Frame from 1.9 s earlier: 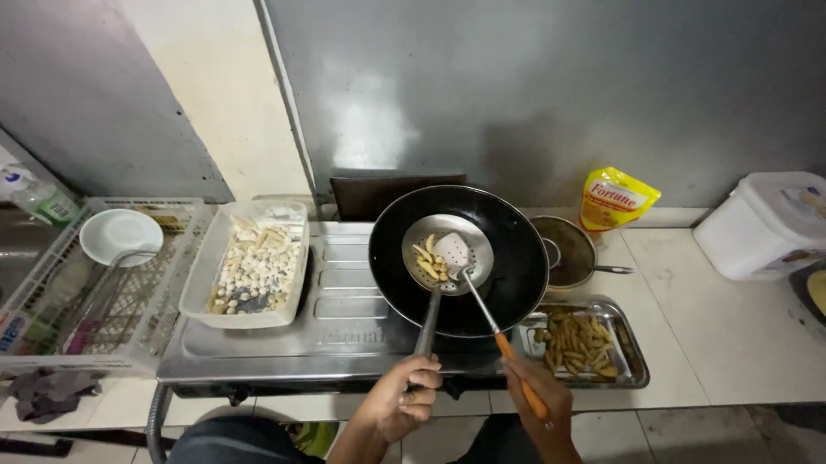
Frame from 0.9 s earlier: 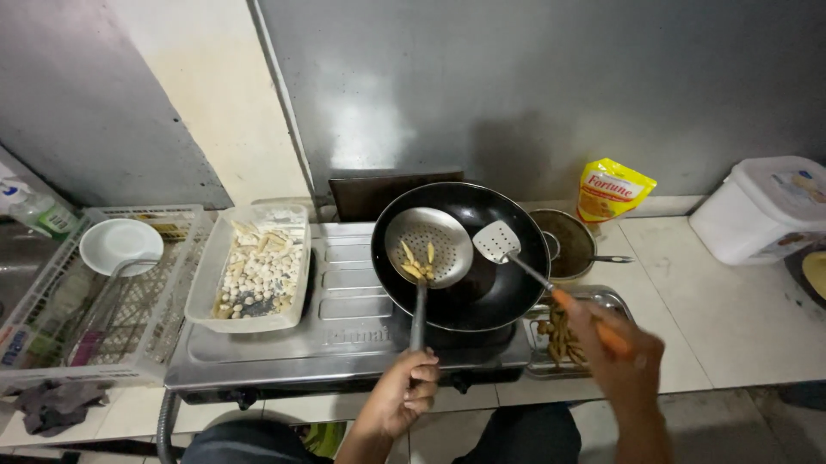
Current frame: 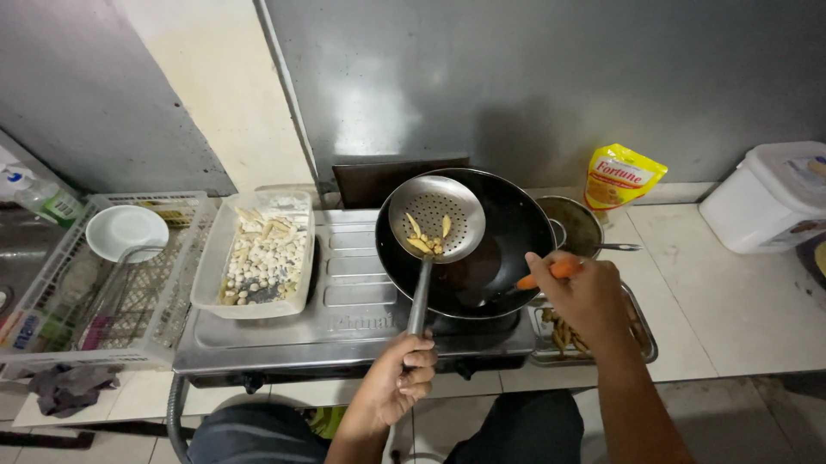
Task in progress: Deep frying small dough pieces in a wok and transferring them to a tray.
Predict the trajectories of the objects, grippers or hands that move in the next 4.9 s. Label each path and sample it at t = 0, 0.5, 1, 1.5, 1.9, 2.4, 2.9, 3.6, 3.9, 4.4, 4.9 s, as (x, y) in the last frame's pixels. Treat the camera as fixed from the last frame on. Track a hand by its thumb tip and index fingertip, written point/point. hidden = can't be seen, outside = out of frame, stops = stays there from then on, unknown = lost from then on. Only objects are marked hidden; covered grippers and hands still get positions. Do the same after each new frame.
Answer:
round perforated steel skimmer: (434, 235) (427, 229) (425, 221) (432, 204) (436, 211) (433, 211) (435, 208) (437, 211) (436, 212) (435, 212) (436, 220)
slotted spatula with orange handle: (515, 287) (491, 275) (488, 264) (510, 260) (520, 289) (467, 273) (495, 257) (517, 295) (502, 267) (486, 277) (522, 287)
small batch of golden fried dough pieces: (426, 237) (420, 233) (418, 226) (427, 209) (429, 215) (428, 213) (427, 211) (431, 218) (429, 217) (427, 218) (430, 226)
left hand: (427, 342)/(425, 336) (422, 340)/(418, 335) (416, 332)/(415, 326) (421, 310)/(419, 307) (424, 314)/(422, 311) (421, 312)/(421, 308) (421, 312)/(420, 307) (424, 314)/(424, 310) (421, 314)/(419, 312) stops
right hand: (530, 259)/(545, 272) (501, 284)/(509, 281) (494, 276)/(501, 271) (520, 284)/(521, 269) (540, 275)/(542, 280) (468, 285)/(478, 283) (496, 277)/(505, 267) (523, 303)/(538, 302) (504, 283)/(513, 275) (500, 286)/(504, 285) (532, 295)/(537, 296)

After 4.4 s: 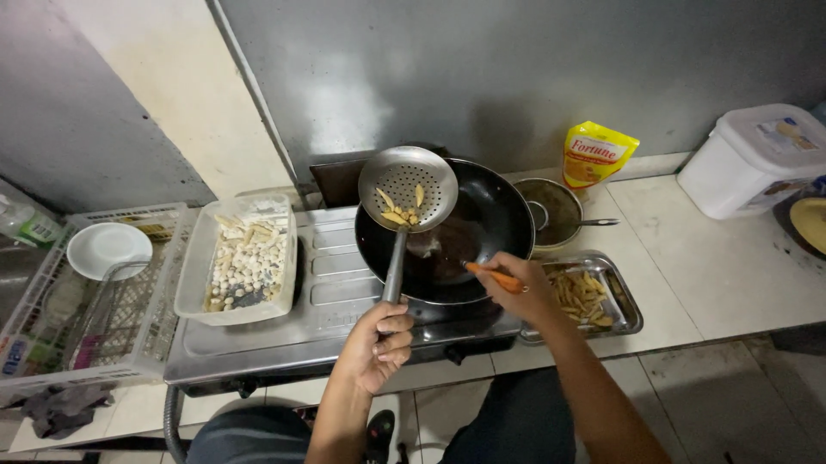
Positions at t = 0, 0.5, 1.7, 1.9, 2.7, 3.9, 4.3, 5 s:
round perforated steel skimmer: (407, 204) (409, 212) (399, 226) (399, 226) (398, 228) (417, 233) stops
slotted spatula with orange handle: (465, 264) (499, 271) (518, 268) (524, 263) (524, 261) (468, 288) (465, 296) (474, 295)
small batch of golden fried dough pieces: (400, 210) (404, 218) (393, 231) (392, 230) (391, 233) (408, 240) hidden hidden
left hand: (399, 307)/(396, 306) (403, 311)/(400, 309) (405, 317)/(398, 321) (406, 317)/(396, 324) (405, 318)/(396, 323) (408, 323)/(407, 323) stops
right hand: (479, 273)/(483, 271) (509, 278)/(514, 278) (530, 334)/(515, 308) (530, 326)/(521, 305) (543, 332)/(523, 301) (496, 351)/(476, 328) (497, 355)/(479, 339) (505, 354)/(491, 339)

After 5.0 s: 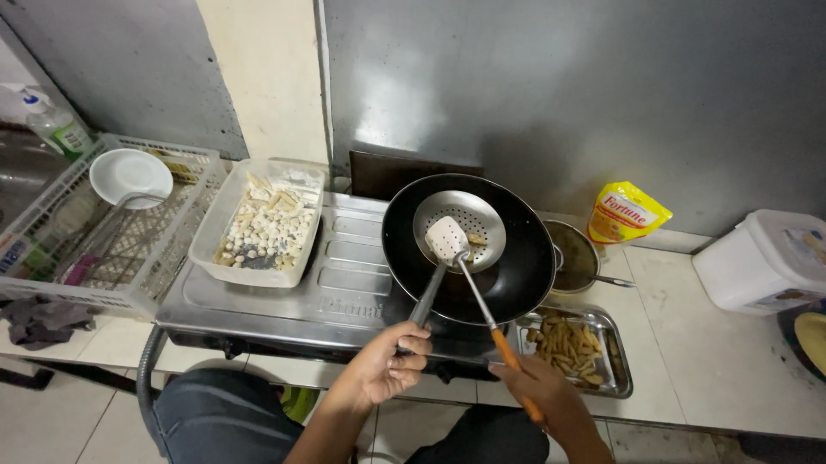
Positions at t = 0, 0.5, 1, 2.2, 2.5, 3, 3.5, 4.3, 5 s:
round perforated steel skimmer: (453, 244) (451, 245) (446, 248) (447, 255) (447, 260) (450, 256) (450, 259) (455, 257) (446, 258)
slotted spatula with orange handle: (488, 317) (497, 304) (479, 312) (506, 312) (497, 310) (503, 308) (502, 312) (492, 314) (495, 323)
small batch of golden fried dough pieces: hidden (449, 252) (445, 255) (438, 265) (441, 267) (444, 269) (446, 267) (452, 269) (443, 275)
left hand: (421, 332)/(419, 330) (419, 332)/(413, 334) (418, 332)/(409, 336) (423, 342)/(412, 345) (424, 342)/(410, 347) (425, 342)/(414, 344) (424, 341)/(411, 342) (422, 344)/(411, 348) (419, 348)/(408, 349)
right hand: (506, 383)/(494, 365) (510, 376)/(498, 356) (497, 387)/(487, 369) (531, 367)/(524, 353) (523, 348)/(516, 341) (527, 363)/(520, 350) (519, 384)/(508, 363) (513, 387)/(497, 369) (513, 390)/(502, 372)

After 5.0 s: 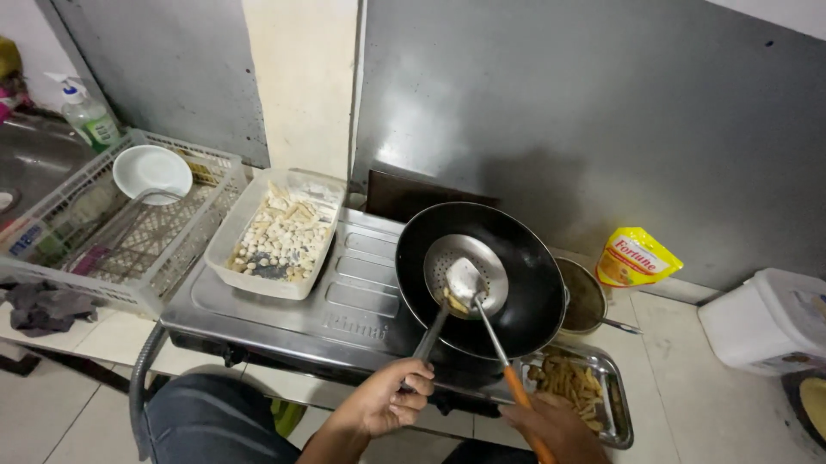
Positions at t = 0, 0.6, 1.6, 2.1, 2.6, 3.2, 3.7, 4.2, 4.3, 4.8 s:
round perforated steel skimmer: (460, 286) (455, 284) (453, 276) (459, 275) (525, 254) (629, 301) (580, 292) (573, 275) stops
slotted spatula with orange handle: (502, 356) (506, 346) (521, 340) (523, 333) (639, 335) (720, 358) (624, 324) (597, 318) stops
small batch of golden fried dough pieces: (456, 303) (460, 297) (461, 286) (472, 284) (538, 261) (635, 307) (581, 303) (572, 289) (572, 289) hidden
left hand: (427, 375)/(415, 375) (424, 370)/(415, 369) (417, 368)/(414, 364) (413, 364)/(412, 363) (492, 348)/(491, 349) (640, 380)/(633, 389) (578, 356)/(569, 369) (564, 355)/(558, 368) (558, 356)/(559, 370) (522, 297)/(529, 302)
right hand: (517, 427)/(507, 407) (515, 419)/(503, 396) (532, 416)/(516, 387) (520, 408)/(513, 382) (648, 390)/(641, 377) (741, 393)/(738, 393) (635, 346)/(633, 345) (629, 346)/(619, 340) (614, 350)/(604, 347) (596, 329)/(609, 332)

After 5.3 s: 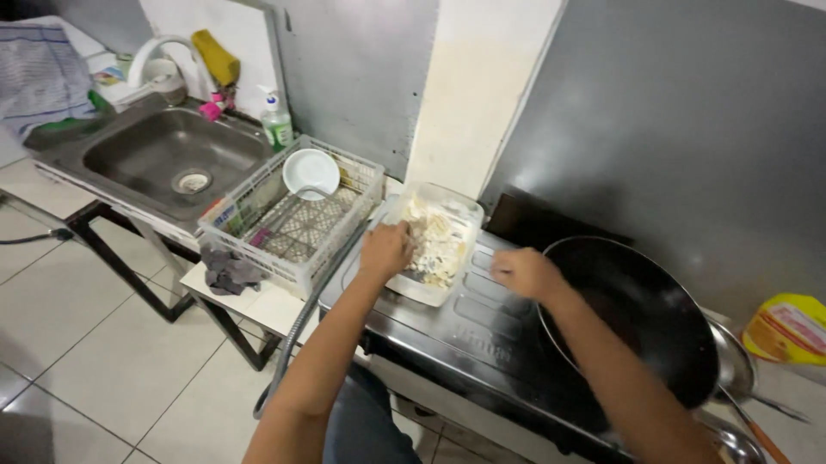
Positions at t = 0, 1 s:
left hand: (413, 247)/(406, 232) (396, 255)/(398, 247)
right hand: (494, 275)/(494, 268) (431, 265)/(428, 268)

